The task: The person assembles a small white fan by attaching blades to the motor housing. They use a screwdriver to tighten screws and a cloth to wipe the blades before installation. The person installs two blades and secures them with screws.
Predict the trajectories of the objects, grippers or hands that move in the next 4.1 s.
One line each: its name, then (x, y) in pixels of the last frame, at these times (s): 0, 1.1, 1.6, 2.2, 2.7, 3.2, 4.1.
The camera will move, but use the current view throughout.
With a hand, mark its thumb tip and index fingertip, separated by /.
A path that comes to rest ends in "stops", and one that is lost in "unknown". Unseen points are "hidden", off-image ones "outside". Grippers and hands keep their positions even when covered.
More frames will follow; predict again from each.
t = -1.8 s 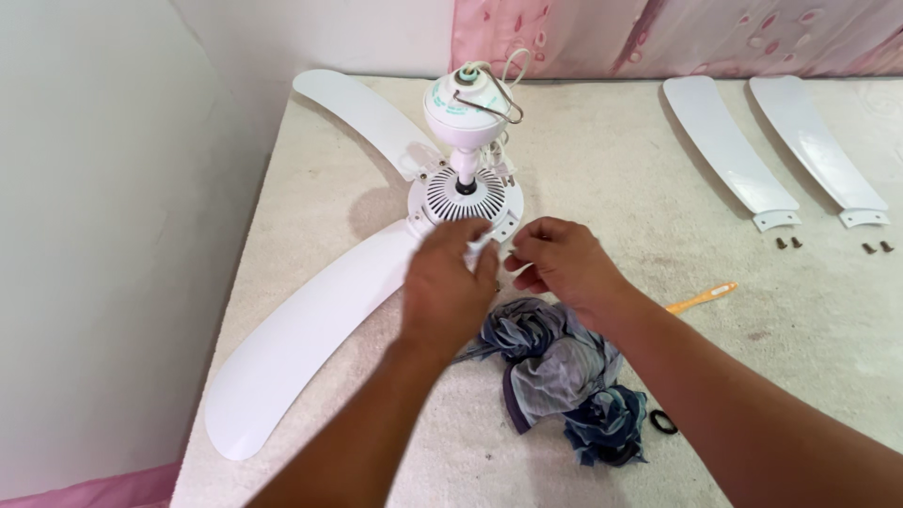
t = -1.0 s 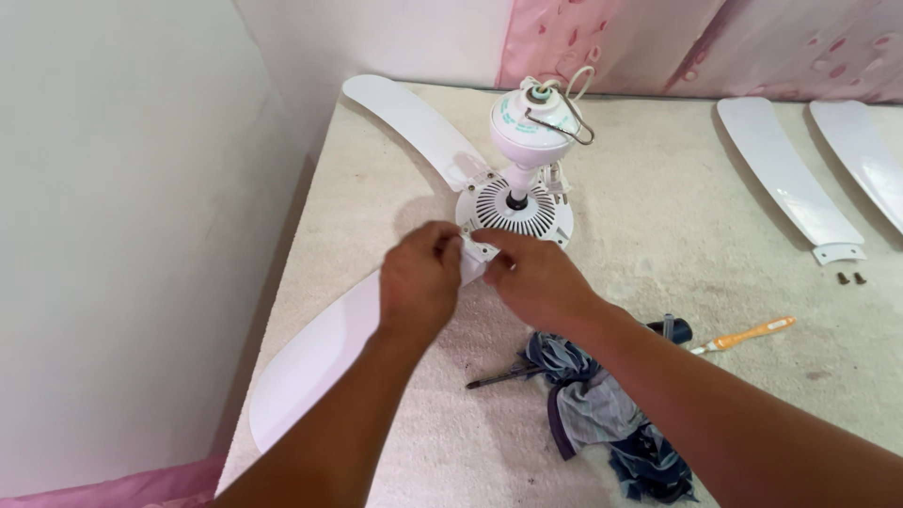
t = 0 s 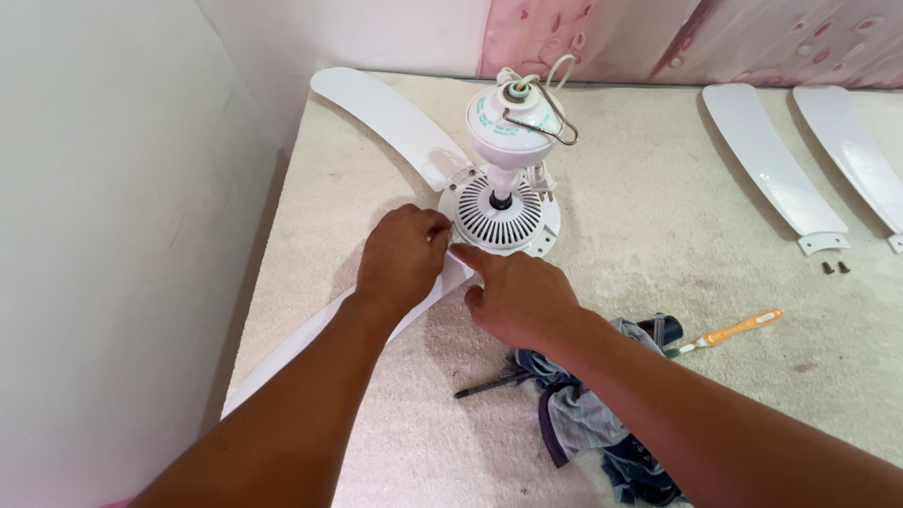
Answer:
blue-handled screwdriver: (621, 343) (621, 343) (621, 343) (621, 343) (621, 343) (623, 354) (627, 370)
white curved fan blade: (319, 333) (315, 333) (315, 331) (313, 346) (345, 424) stops
left hand: (445, 232)/(445, 228) (447, 235)/(447, 219) (446, 233)/(440, 225) (446, 233)/(441, 211) (496, 251)/(486, 226) (548, 309)/(543, 290) (581, 381)/(565, 336)
right hand: (473, 294)/(456, 245) (473, 296)/(454, 242) (478, 298)/(457, 243) (483, 301)/(462, 247) (521, 287)/(515, 272) (576, 302)/(577, 284) (615, 336)/(598, 334)

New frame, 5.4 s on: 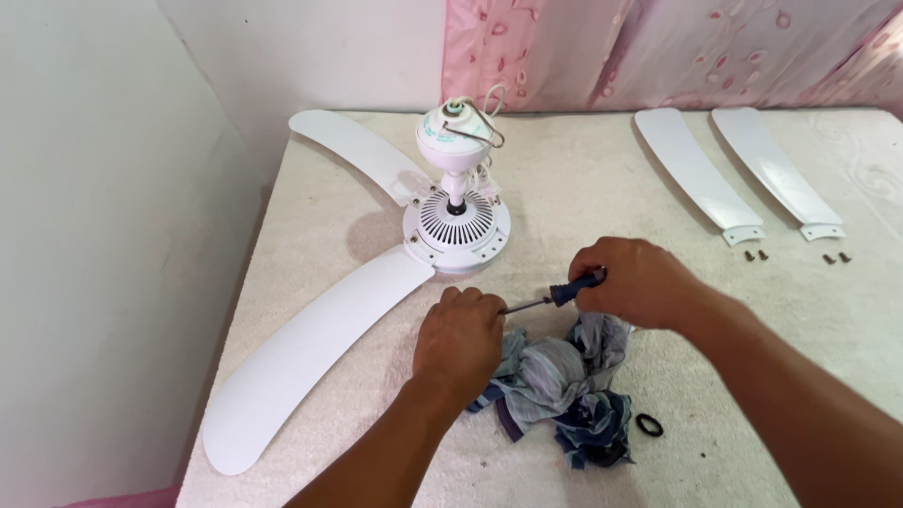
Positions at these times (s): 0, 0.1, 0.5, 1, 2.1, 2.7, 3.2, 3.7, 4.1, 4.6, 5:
blue-handled screwdriver: (556, 295) (548, 277) (504, 201) (403, 112) (383, 124) (378, 129) (377, 137) (371, 130) (367, 131) (363, 129) (378, 130)
left hand: (499, 317)/(499, 312) (491, 301)/(491, 297) (468, 257)/(466, 246) (440, 147)/(429, 118) (429, 149)/(421, 131) (425, 150)/(417, 133) (409, 274)/(411, 237) stops
right hand: (583, 304)/(578, 282) (573, 274)/(582, 256) (554, 162)/(544, 126) (435, 93)/(423, 37) (417, 108)/(408, 59) (424, 110)/(390, 61) (424, 106)/(398, 54) (426, 103)/(396, 57) (429, 107)/(396, 68) (430, 110)/(401, 74) (436, 102)/(422, 60)

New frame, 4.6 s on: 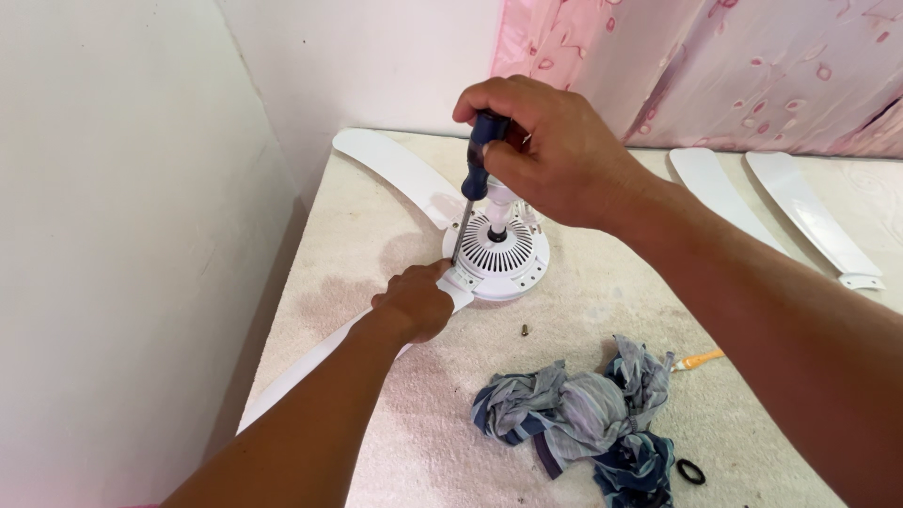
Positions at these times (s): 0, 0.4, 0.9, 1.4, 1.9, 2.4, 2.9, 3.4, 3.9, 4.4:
blue-handled screwdriver: (474, 185) (482, 184) (463, 190) (461, 173) (458, 170) (454, 168) (460, 178) (460, 175) (460, 172) (464, 167)
white curved fan blade: (325, 353) (324, 354) (326, 354) (389, 352) stops
left hand: (437, 302)/(445, 259) (436, 303)/(447, 260) (447, 285)/(441, 249) (471, 173)/(461, 157) (470, 179)/(452, 170) (459, 176)/(454, 161) (467, 190)/(459, 172) (474, 190)/(458, 176) (470, 184)/(456, 170) (468, 184)/(454, 176)
right hand: (490, 149)/(465, 114) (496, 142)/(485, 103) (456, 160)/(452, 116) (431, 148)/(472, 124) (444, 142)/(431, 90) (458, 131)/(431, 86) (445, 137)/(437, 104) (447, 139)/(456, 104) (446, 136)/(472, 107) (444, 136)/(474, 101)

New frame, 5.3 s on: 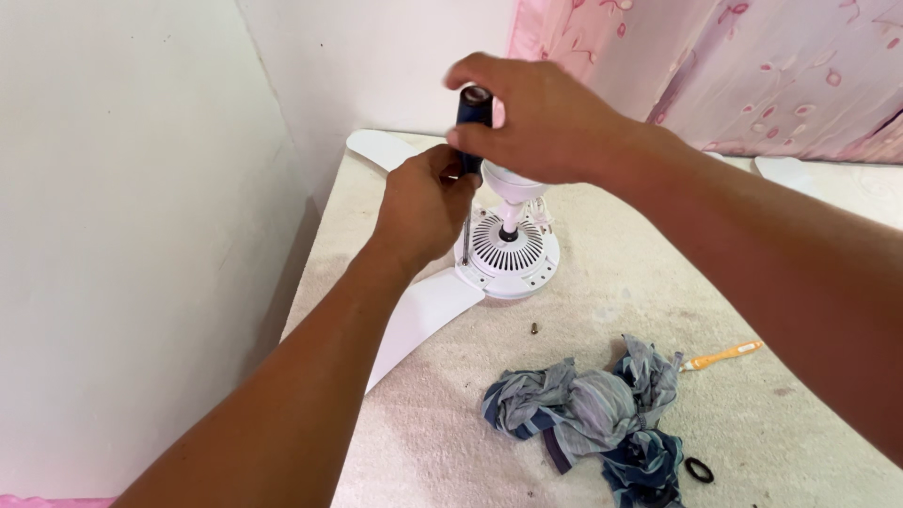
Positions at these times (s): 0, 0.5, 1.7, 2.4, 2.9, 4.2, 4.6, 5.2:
blue-handled screwdriver: (471, 167) (473, 173) (491, 181) (490, 188) (476, 173) (507, 177) (579, 276) (587, 329)
left hand: (465, 179)/(466, 166) (480, 182)/(471, 174) (494, 195)/(486, 179) (493, 200)/(485, 184) (480, 182)/(472, 173) (511, 199)/(502, 172) (532, 298)/(525, 299) (528, 329)/(511, 335)
right hand: (457, 138)/(455, 87) (451, 136)/(457, 109) (484, 161)/(487, 128) (493, 163)/(478, 124) (473, 137)/(469, 106) (528, 132)/(520, 119) (614, 254)/(611, 261) (623, 338)/(620, 324)

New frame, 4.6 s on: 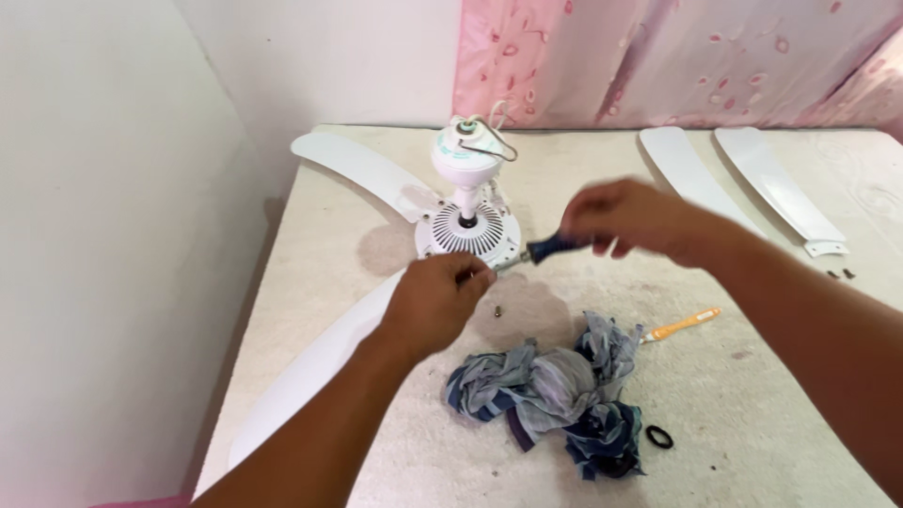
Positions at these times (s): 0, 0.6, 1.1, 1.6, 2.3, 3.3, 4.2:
blue-handled screwdriver: (536, 251) (552, 304) (556, 304) (532, 278) (495, 262) (493, 266) (512, 244)
small metal screw: (498, 312) hidden hidden (424, 267) (382, 226) (381, 223) (403, 227)
left hand: (489, 277)/(485, 279) (495, 309)/(479, 315) (488, 306)/(478, 312) (400, 251)/(410, 252) (366, 218)/(375, 222) (366, 213)/(378, 217) (393, 218)/(369, 202)
right hand: (569, 227)/(568, 234) (586, 310)/(584, 297) (590, 312)/(589, 298) (585, 301)/(581, 294) (547, 301)/(542, 294) (543, 306)/(549, 311) (569, 272)/(570, 264)

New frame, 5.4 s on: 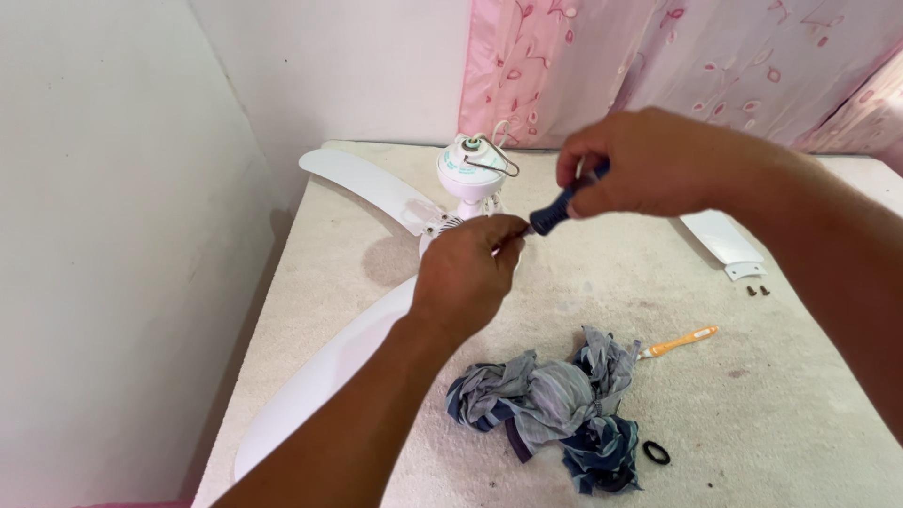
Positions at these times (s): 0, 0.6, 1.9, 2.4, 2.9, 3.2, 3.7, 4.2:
blue-handled screwdriver: (540, 222) (488, 182) (465, 181) (448, 184) stops
left hand: (518, 241)/(522, 229) (479, 207)/(475, 196) (476, 179)/(464, 179) (454, 180)/(445, 180) (462, 169)/(450, 155) (469, 178)/(448, 160) (469, 186)/(452, 164) (466, 185)/(446, 171)
right hand: (570, 217)/(574, 190) (493, 148)/(490, 97) (466, 162)/(462, 127) (458, 153)/(432, 120) (454, 150)/(430, 107) (445, 147)/(450, 110) (445, 152)/(472, 114) (438, 145)/(465, 109)

